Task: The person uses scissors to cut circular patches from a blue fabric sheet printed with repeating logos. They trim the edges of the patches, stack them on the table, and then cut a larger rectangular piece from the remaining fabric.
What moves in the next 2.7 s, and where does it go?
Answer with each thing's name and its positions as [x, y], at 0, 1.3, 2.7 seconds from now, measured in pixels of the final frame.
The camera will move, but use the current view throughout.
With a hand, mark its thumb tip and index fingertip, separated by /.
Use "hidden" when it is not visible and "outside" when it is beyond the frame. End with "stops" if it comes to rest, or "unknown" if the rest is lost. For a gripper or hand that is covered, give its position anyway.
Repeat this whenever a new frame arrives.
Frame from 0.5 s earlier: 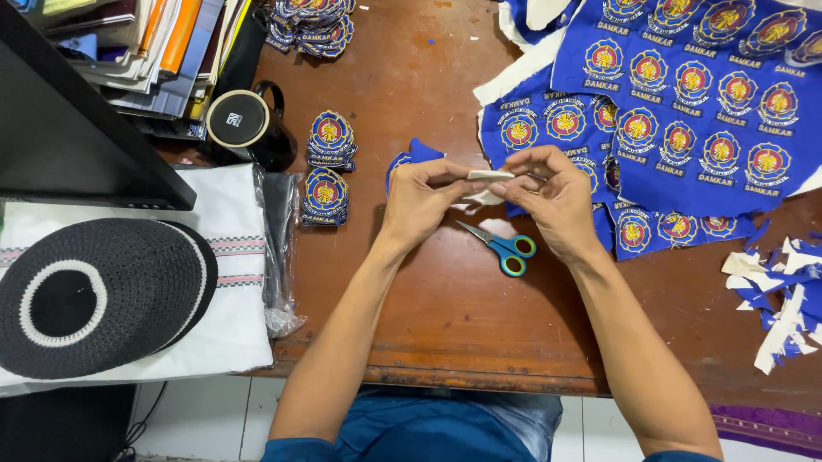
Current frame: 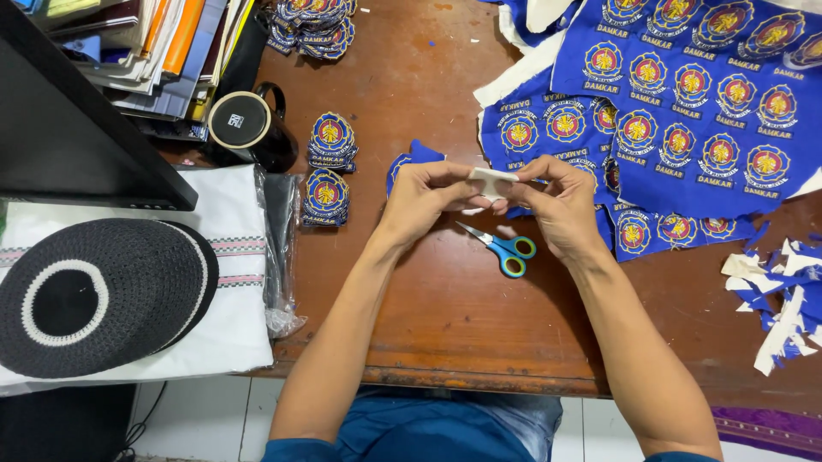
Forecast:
small fabric patch with white backing: [492, 181] [489, 178] [482, 207]
left hand: [483, 190]/[486, 172] [735, 284]/[736, 282] [487, 199]/[481, 191]
right hand: [499, 185]/[512, 178] [500, 181]/[514, 181] [490, 214]/[501, 194]

